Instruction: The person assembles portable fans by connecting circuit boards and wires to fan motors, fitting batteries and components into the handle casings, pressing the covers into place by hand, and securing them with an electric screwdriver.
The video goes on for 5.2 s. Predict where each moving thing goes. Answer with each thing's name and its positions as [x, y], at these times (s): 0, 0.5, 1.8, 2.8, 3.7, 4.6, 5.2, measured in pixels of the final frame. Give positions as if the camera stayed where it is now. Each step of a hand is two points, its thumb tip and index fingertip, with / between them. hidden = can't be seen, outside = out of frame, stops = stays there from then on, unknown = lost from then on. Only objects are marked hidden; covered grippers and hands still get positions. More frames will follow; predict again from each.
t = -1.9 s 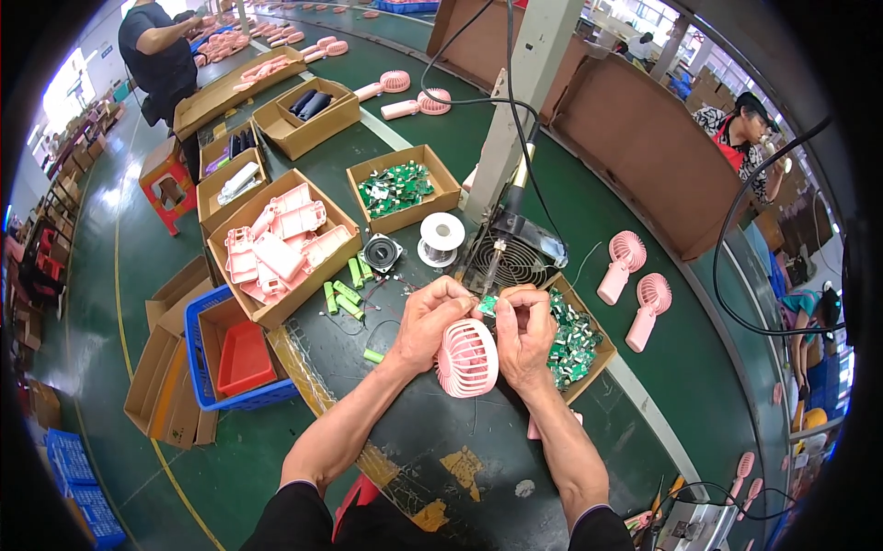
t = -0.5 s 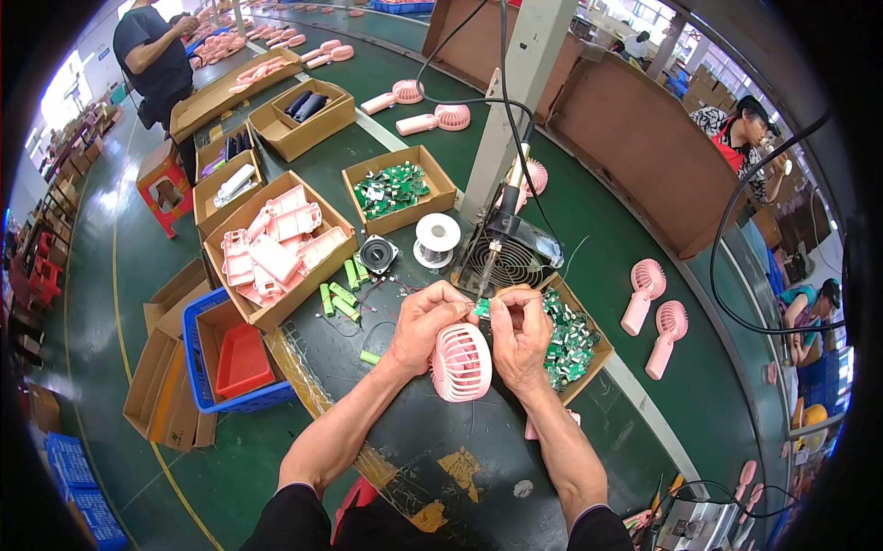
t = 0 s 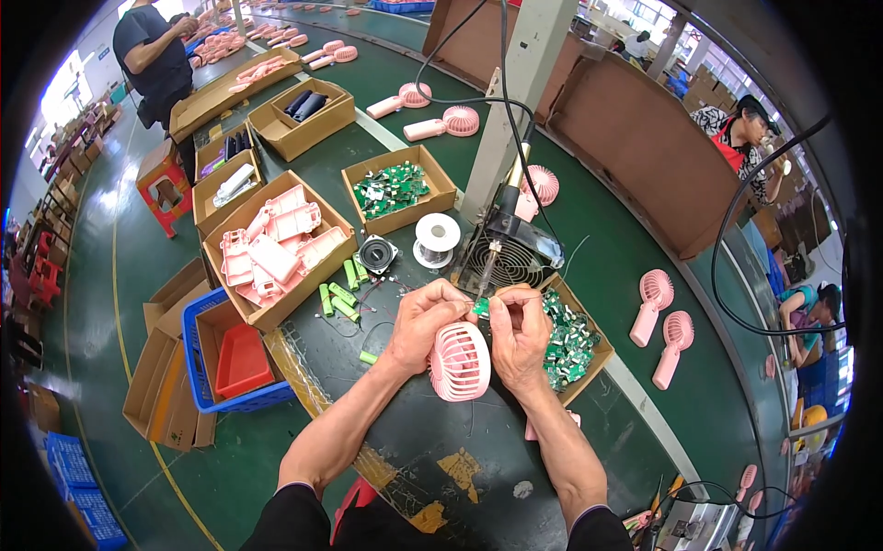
pink round fan head: [459, 361] [458, 361] [458, 363] [407, 461] [522, 536] [526, 538] [537, 535]
small green circuit board: [481, 307] [481, 308] [481, 310] [433, 405] [569, 516] [577, 512] [580, 510]
pink handle casing with green battery: hidden hidden hidden [631, 524] [631, 524] [630, 501] [586, 528]
left hand: [459, 304]/[461, 309] [458, 305]/[459, 311] [460, 305]/[463, 309] [410, 409]/[412, 415] [556, 513]/[555, 513] [568, 520]/[578, 509] [568, 513]/[581, 507]
right hand: [491, 302]/[500, 298] [491, 302]/[500, 298] [491, 305]/[500, 303] [462, 416]/[469, 420] [575, 521]/[571, 522] [639, 499]/[640, 497] [591, 522]/[593, 515]

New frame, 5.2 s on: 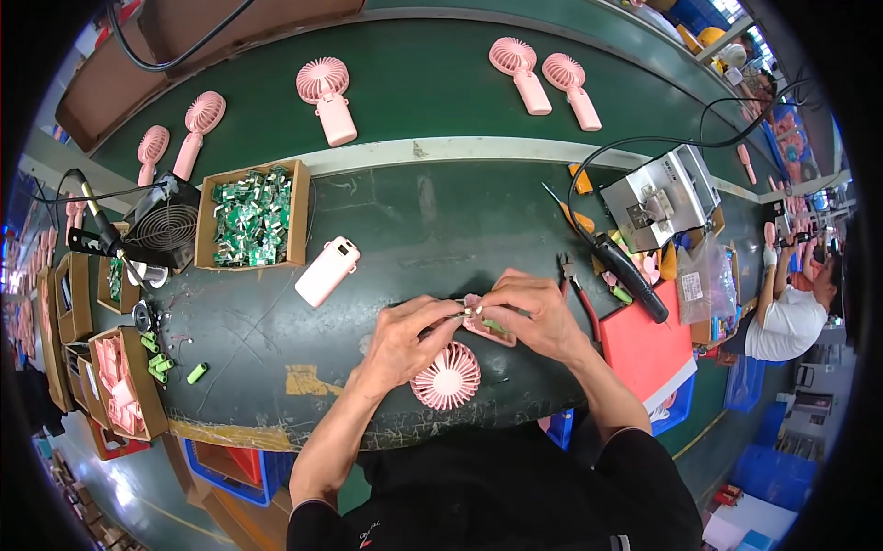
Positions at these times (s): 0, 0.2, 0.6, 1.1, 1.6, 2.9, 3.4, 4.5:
pink round fan head: [446, 376] [446, 376] [446, 376] [446, 376] [446, 376] [446, 376] [447, 363] [433, 237]
small green circuit board: [461, 310] [459, 307] [459, 310] [452, 311] [443, 311] [438, 308] [469, 295] hidden
pink handle casing with green battery: [488, 322] [489, 321] [509, 343] [505, 341] [497, 337] [466, 313] [506, 313] [436, 377]
left hand: [453, 323]/[457, 308] [450, 320]/[453, 307] [447, 322]/[449, 313] [450, 317]/[445, 297] [444, 318]/[448, 301] [442, 315]/[448, 306] [442, 385]/[444, 330] [408, 339]/[457, 347]
right hand: [488, 312]/[483, 302] [482, 314]/[486, 308] [478, 314]/[483, 322] [471, 316]/[480, 325] [466, 313]/[476, 313] [459, 314]/[469, 308] [492, 296]/[500, 294] [427, 277]/[433, 195]

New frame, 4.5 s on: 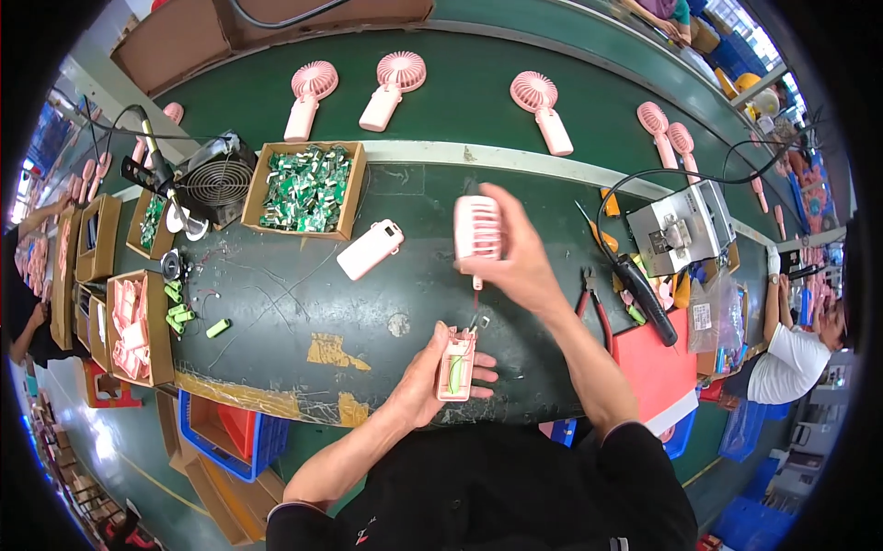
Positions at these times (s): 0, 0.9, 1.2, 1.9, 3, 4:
pink round fan head: [477, 231] [478, 278] [468, 281] [457, 276] [466, 271] [467, 270]
small green circuit board: hidden [494, 347] [485, 344] [477, 323] [470, 320] [469, 320]
left hand: [437, 324]/[481, 341] [456, 322]/[483, 334] [463, 323]/[477, 334] [448, 315]/[470, 322] [472, 339]/[482, 322] [467, 340]/[479, 319]
right hand: [467, 266]/[482, 194] [506, 259]/[475, 239] [489, 259]/[468, 246] [482, 334]/[482, 314] [480, 334]/[479, 326] [478, 331]/[473, 322]

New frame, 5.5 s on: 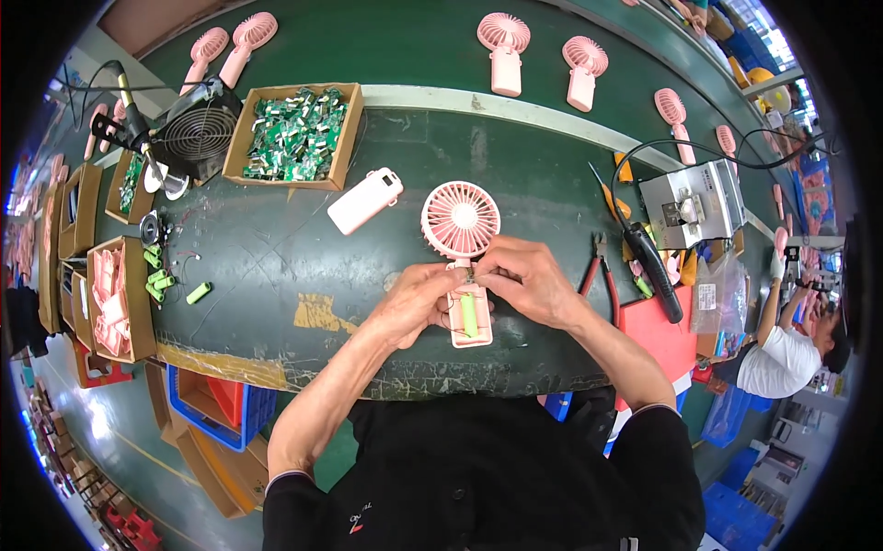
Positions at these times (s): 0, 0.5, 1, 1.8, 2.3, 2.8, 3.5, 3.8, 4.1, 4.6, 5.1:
pink round fan head: [461, 219] [446, 216] [433, 209] [405, 232] [406, 253] [419, 258] [387, 252] [385, 268] [312, 280] [347, 267] [411, 239]
pink handle casing with green battery: [469, 311] [458, 304] [465, 291] [453, 317] [455, 335] [472, 337] [452, 317] [442, 327] [390, 332] [421, 323] [469, 305]
pink handle cover: [364, 201] [364, 201] [364, 201] [364, 201] [364, 201] [364, 201] [364, 201] [364, 201] [361, 203] [433, 219] [545, 245]
left hand: [463, 267]/[478, 279] [465, 264]/[473, 277] [459, 257]/[469, 261] [436, 286]/[452, 283] [435, 310]/[452, 298] [453, 308]/[465, 304] [430, 300]/[446, 291] [423, 310]/[435, 301] [356, 311]/[377, 302] [392, 298]/[404, 289] [449, 275]/[459, 273]
right hand: [483, 276]/[488, 274] [488, 278]/[482, 278] [479, 310]/[485, 284] [466, 313]/[467, 303] [464, 331]/[481, 313] [488, 341]/[489, 315] [459, 315]/[463, 295] [457, 323]/[452, 302] [401, 235]/[380, 207] [453, 232]/[422, 191] [552, 259]/[560, 226]

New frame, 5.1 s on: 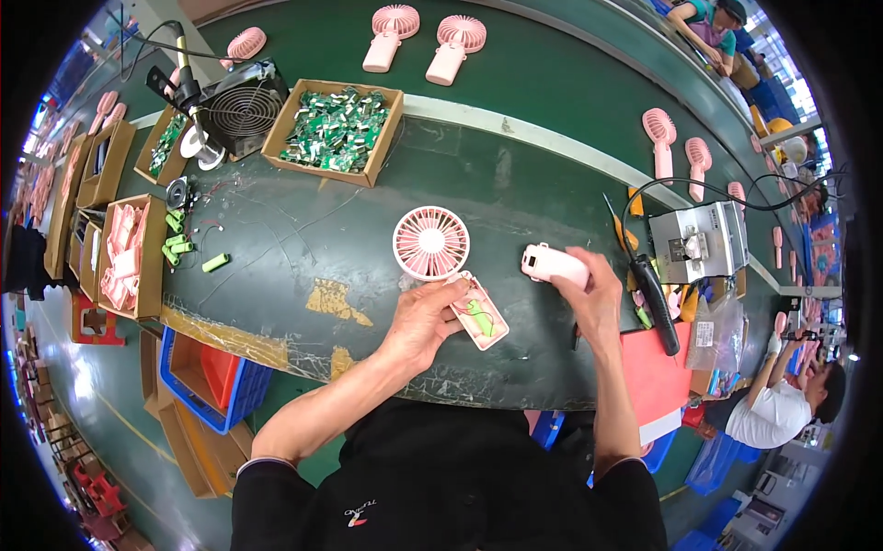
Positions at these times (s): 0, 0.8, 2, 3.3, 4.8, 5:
pink handle cover: [555, 266] [526, 295] [494, 248] [482, 272] [532, 278] [529, 272]
right hand: [560, 281]/[571, 250] [523, 320]/[535, 297] [472, 272]/[483, 273] [470, 288]/[482, 272] [490, 296]/[509, 273] [503, 294]/[534, 263]

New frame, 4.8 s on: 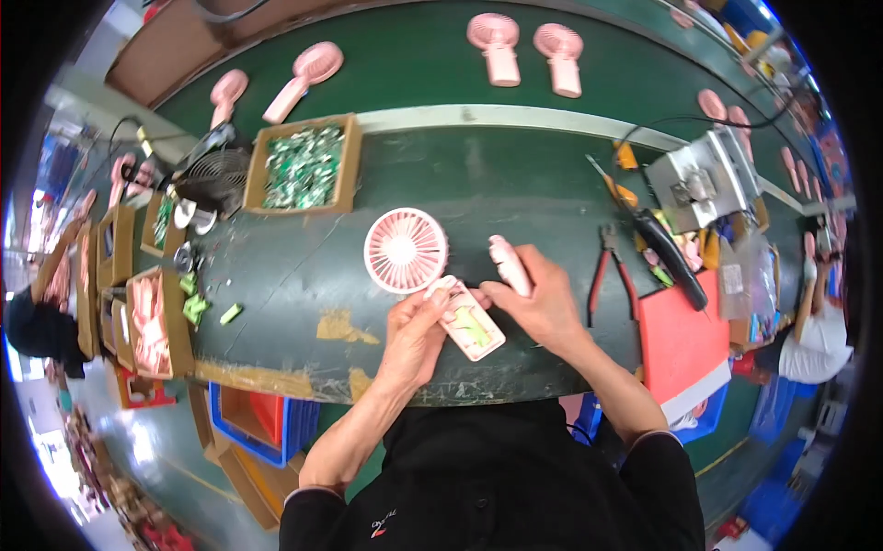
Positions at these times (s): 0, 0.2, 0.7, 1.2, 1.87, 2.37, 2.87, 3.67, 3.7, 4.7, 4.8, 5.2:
pink handle casing with green battery: [468, 321] [451, 325] [463, 317] [456, 321] [472, 309] [474, 304] [475, 300] [471, 299] stops
pink handle cover: [510, 266] [507, 260] [531, 278] stops
orange-handled hand tool: hidden [699, 239] [699, 239] [683, 232] [714, 231] [555, 314] [520, 311] [510, 321] stops
left hand: [434, 296]/[452, 288] [435, 295]/[447, 289] [449, 283]/[462, 286] [443, 290]/[451, 286] [451, 281]/[470, 280] [450, 285]/[465, 291] [450, 286]/[465, 272] [443, 283]/[458, 270] [443, 283]/[458, 270] [440, 283]/[454, 272] [441, 283]/[455, 273] [441, 280]/[456, 287]
right hand: [475, 294]/[490, 265] [489, 288]/[513, 248] [646, 247]/[660, 233] [676, 241]/[684, 240] [717, 247]/[728, 247] [551, 320]/[547, 293] [514, 317]/[507, 293] [501, 321]/[501, 302] stops

